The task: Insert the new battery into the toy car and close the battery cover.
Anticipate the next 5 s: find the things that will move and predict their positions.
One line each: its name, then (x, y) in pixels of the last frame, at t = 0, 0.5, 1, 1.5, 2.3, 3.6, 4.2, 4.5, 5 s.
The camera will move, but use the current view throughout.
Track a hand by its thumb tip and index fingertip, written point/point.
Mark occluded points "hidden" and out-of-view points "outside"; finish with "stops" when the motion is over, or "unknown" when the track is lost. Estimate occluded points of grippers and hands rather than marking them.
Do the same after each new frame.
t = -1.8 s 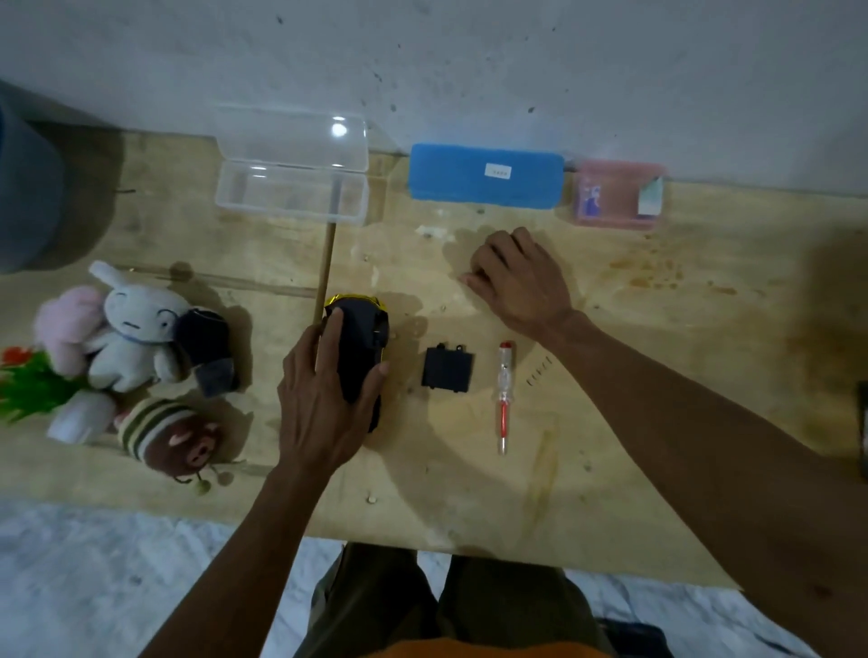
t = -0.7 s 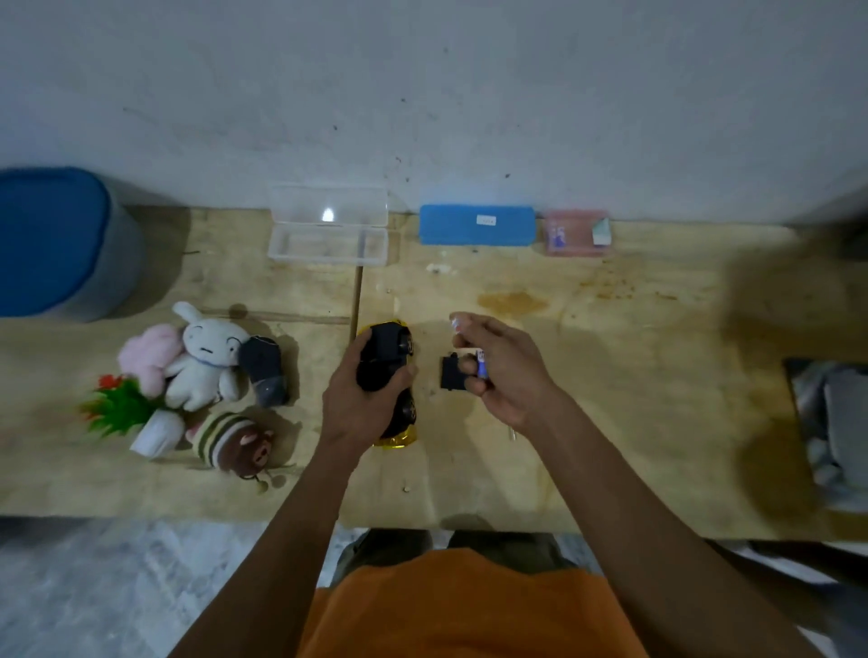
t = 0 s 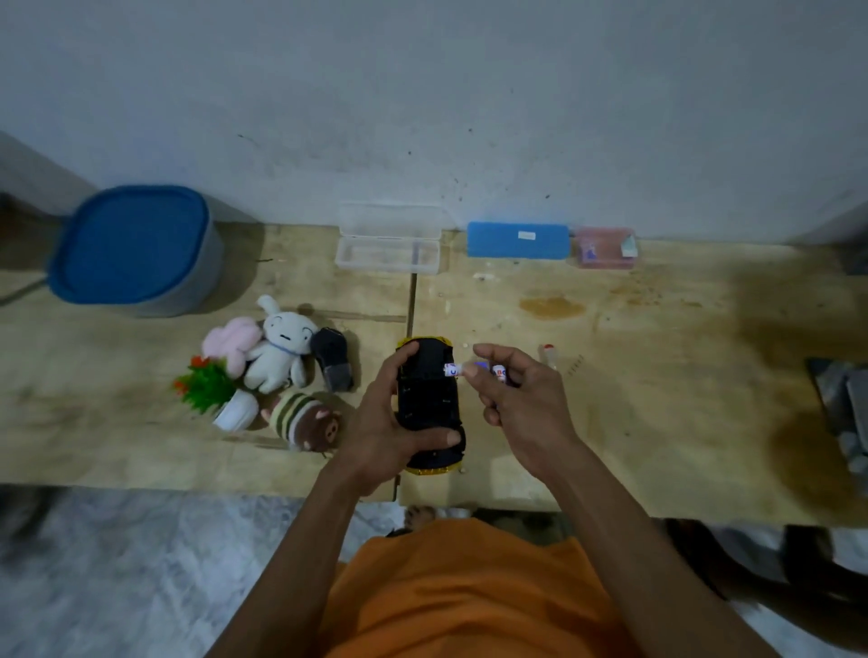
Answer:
gold toy car with black underside: (430, 404) (424, 416) (433, 419) (435, 411) (434, 407) (408, 396) (406, 408) stops
blue and white AA battery: (460, 369) (451, 392) (432, 396) (452, 379) (438, 367) (405, 381) (402, 393) stops
blue and white AA battery: (499, 372) (479, 407) (466, 402) (477, 403) (468, 376) (463, 386) (453, 381) (411, 385) (408, 396)
blue and white AA battery: hidden hidden hidden hidden hidden (474, 404) (458, 391) (449, 385) (448, 382)
left hand: (463, 440)/(425, 348) (456, 450)/(422, 358) (464, 456)/(431, 364) (461, 449)/(431, 358) (461, 446)/(430, 352) (434, 431)/(403, 343) (434, 440)/(401, 353) (437, 447)/(409, 350) (433, 453)/(409, 353)
right hand: (466, 368)/(472, 357) (462, 375)/(447, 381) (427, 411)/(435, 391) (466, 375)/(457, 378) (434, 379)/(443, 362) (452, 360)/(445, 363) (457, 369)/(460, 365) (409, 387)/(417, 375) (395, 399)/(390, 398)

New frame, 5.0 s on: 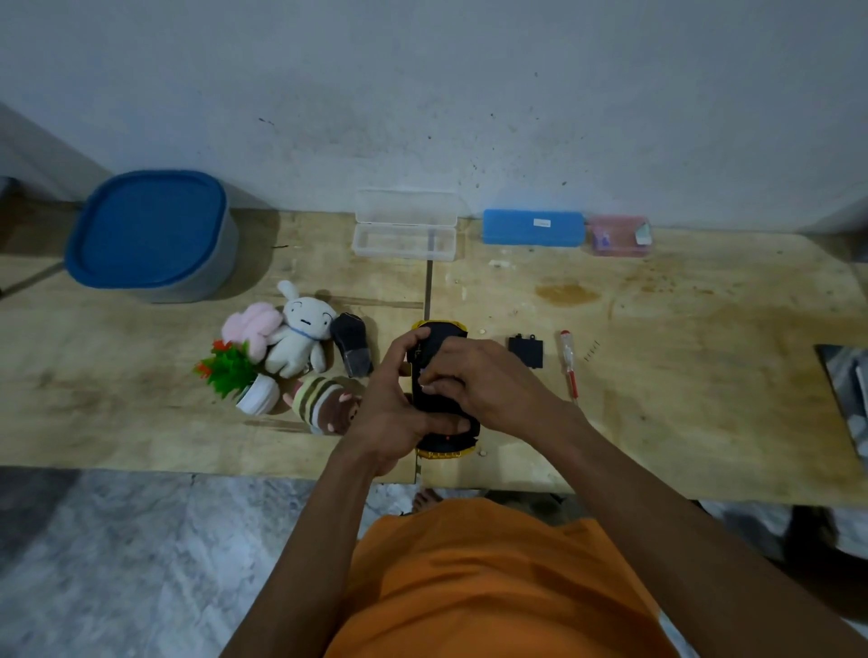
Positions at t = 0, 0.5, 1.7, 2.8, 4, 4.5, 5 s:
gold toy car with black underside: (442, 388) (437, 390) (432, 376) (451, 373) (456, 355) (442, 364) (441, 368)
black battery cover: (526, 351) (526, 351) (526, 351) (522, 343) (519, 338) (441, 355) (440, 362)
blue and white AA battery: (434, 375) (436, 376) (430, 360) (449, 360) (455, 342) hidden hidden
blue and white AA battery: (440, 377) (436, 388) (431, 373) (450, 371) (455, 352) hidden hidden
blue and white AA battery: (479, 362) (477, 360) (448, 380) (450, 383) (457, 363) hidden hidden
left hand: (466, 432)/(440, 335) (462, 431)/(430, 336) (452, 423)/(425, 325) (468, 414)/(446, 321) (473, 395)/(450, 308) (463, 417)/(431, 312) (459, 421)/(433, 313)
right hand: (427, 380)/(420, 379) (471, 352)/(458, 330) (444, 376)/(464, 369) (522, 346)/(523, 345) (531, 326)/(533, 322) (453, 336)/(457, 329) (449, 343)/(451, 334)

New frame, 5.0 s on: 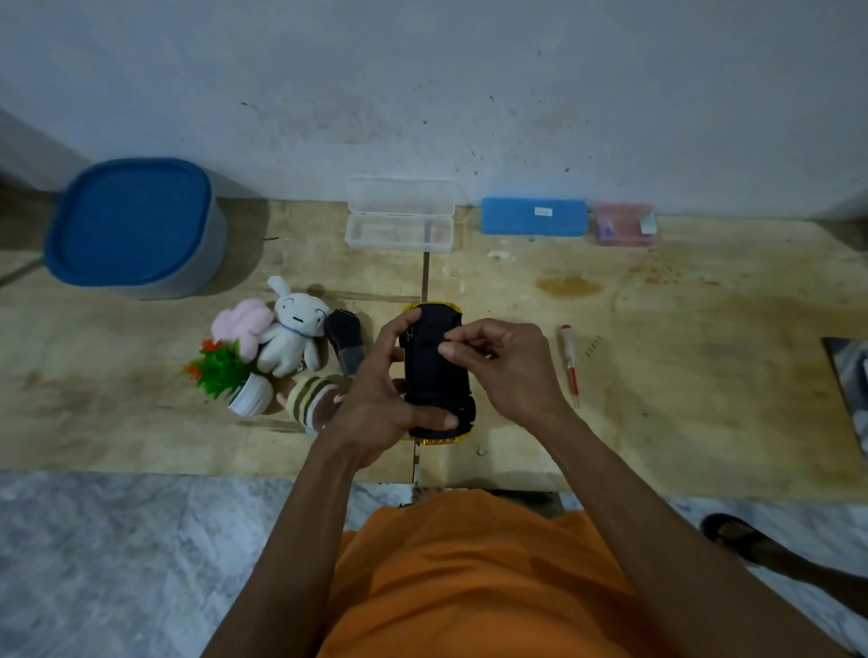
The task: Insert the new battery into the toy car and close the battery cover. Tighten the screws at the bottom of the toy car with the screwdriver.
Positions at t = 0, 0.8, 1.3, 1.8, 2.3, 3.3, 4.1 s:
gold toy car with black underside: (437, 373) (464, 363) (490, 340) (503, 340) (484, 360) (459, 374) (461, 372)
black battery cover: (435, 366) (463, 359) (500, 330) (516, 329) (493, 355) (463, 373) (464, 369)
red and clear screwdriver: (570, 362) (570, 362) (571, 340) (570, 345) (549, 288) (520, 299) (502, 299)
left hand: (456, 428)/(428, 315) (483, 413)/(463, 310) (503, 382)/(485, 287) (519, 386)/(499, 292) (499, 412)/(479, 305) (477, 430)/(451, 315) (477, 425)/(452, 313)
right hand: (445, 346)/(447, 337) (473, 347)/(474, 335) (570, 342)/(577, 323) (576, 330)/(576, 321) (541, 286)/(582, 238) (510, 299)/(549, 246) (502, 291)/(520, 246)

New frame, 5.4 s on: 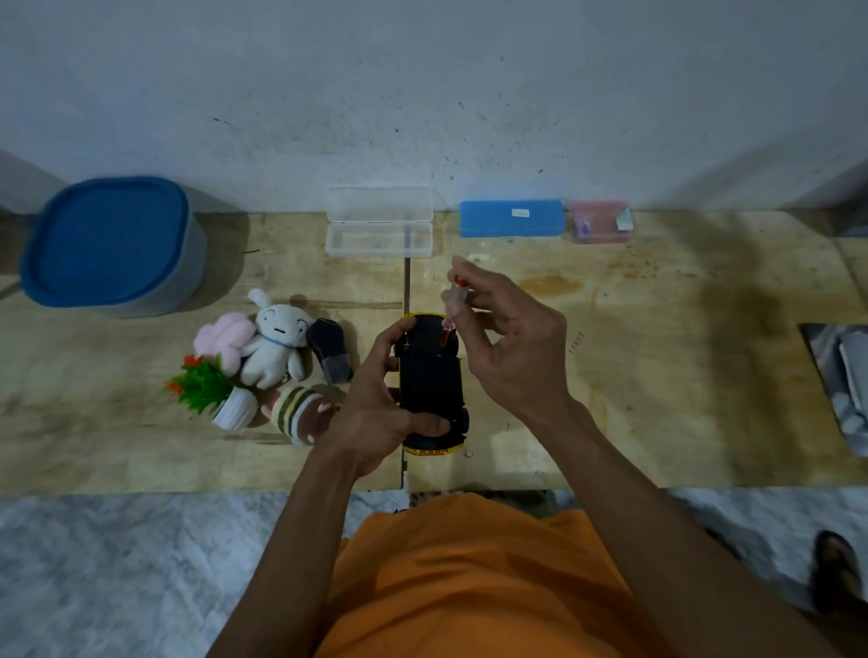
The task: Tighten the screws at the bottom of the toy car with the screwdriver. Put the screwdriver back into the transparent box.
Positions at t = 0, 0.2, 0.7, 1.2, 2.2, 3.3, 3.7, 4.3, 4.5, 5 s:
gold toy car with black underside: (431, 384) (433, 382) (431, 388) (422, 379) (436, 350) (447, 359) (448, 357) (435, 354) stops
red and clear screwdriver: (452, 312) (457, 309) (458, 315) (539, 325) (603, 346) (607, 332) (570, 299) (383, 226) (362, 221) (367, 220)
left hand: (448, 436)/(424, 324) (450, 433)/(423, 322) (447, 441)/(421, 329) (427, 377)/(406, 321) (451, 332)/(417, 307) (460, 342)/(442, 328) (461, 341)/(444, 328) (363, 262)/(333, 241) (355, 247)/(315, 218) (353, 249)/(327, 224)
right hand: (458, 298)/(467, 259) (463, 294)/(471, 252) (458, 303)/(474, 274) (552, 303)/(577, 285) (598, 329)/(613, 308) (592, 315)/(597, 293) (552, 307)/(553, 297) (393, 238)/(395, 233) (374, 229)/(376, 226) (379, 220)/(380, 210)

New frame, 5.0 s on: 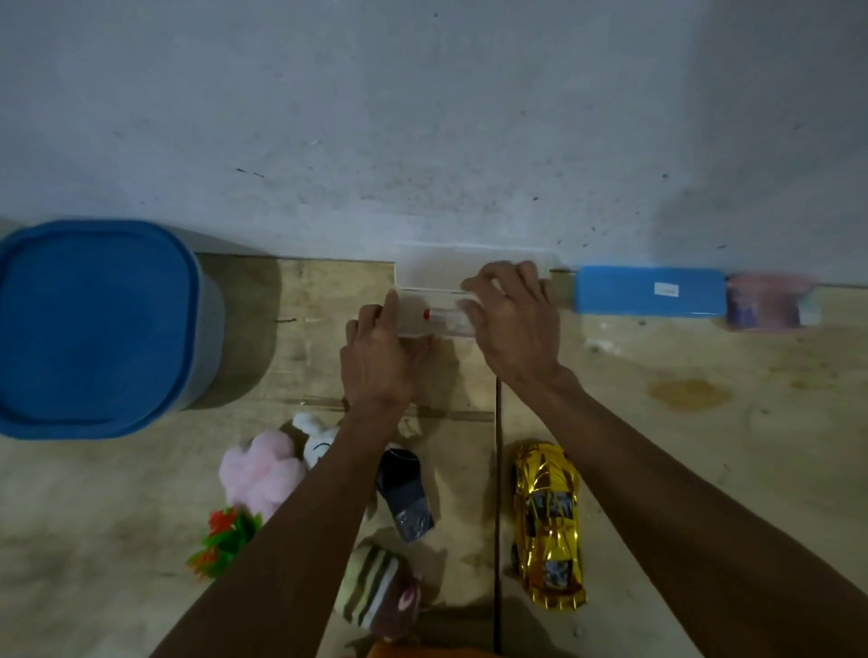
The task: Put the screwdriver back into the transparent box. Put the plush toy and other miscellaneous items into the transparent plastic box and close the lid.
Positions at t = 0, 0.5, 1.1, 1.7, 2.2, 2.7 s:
small clear hinged box: (468, 304) (473, 307) (464, 300) (461, 277) (462, 282) (475, 348)
left hand: (429, 334)/(390, 290) (427, 335)/(380, 283) (441, 319)/(411, 278) (444, 301)/(417, 271) (438, 301)/(415, 260) (358, 462)/(340, 417)
right hand: (471, 301)/(473, 284) (492, 300)/(493, 271) (494, 317)/(503, 296) (488, 295)/(498, 280) (490, 304)/(495, 277) (463, 481)/(461, 448)

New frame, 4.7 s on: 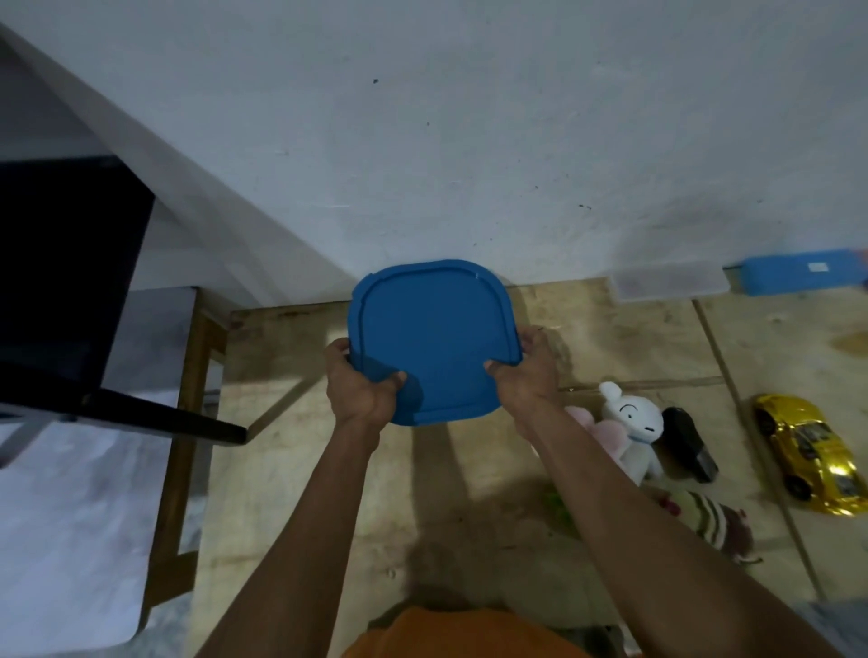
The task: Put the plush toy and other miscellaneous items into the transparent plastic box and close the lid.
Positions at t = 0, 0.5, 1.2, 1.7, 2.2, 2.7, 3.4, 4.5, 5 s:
blue square container lid: (434, 341) (432, 334) (449, 523) (437, 511) (437, 519) (452, 514) stops
white plush dog: (633, 430) (633, 430) (633, 430) (633, 430) (633, 430) (633, 430) (633, 412) (416, 316) (415, 315)
pink flower plush: (597, 434) (597, 434) (597, 434) (597, 434) (597, 434) (613, 432) (567, 432) hidden (378, 383)
brown striped bee plush: (711, 524) (711, 524) (711, 524) (711, 524) (711, 524) (689, 515) (746, 449) (452, 303) (445, 305)
left hand: (404, 371)/(354, 341) (409, 371)/(354, 336) (446, 578)/(348, 523) (431, 559)/(352, 513) (436, 524)/(361, 493) (664, 428)/(611, 379) (656, 412)/(615, 376) (427, 316)/(393, 291) (422, 308)/(392, 288)
right hand: (495, 363)/(511, 333) (486, 361)/(516, 330) (507, 554)/(542, 487) (493, 544)/(513, 493) (542, 530)/(547, 498) (684, 508)/(690, 469) (759, 418)/(727, 416) (448, 284)/(456, 290) (445, 311)/(453, 288)

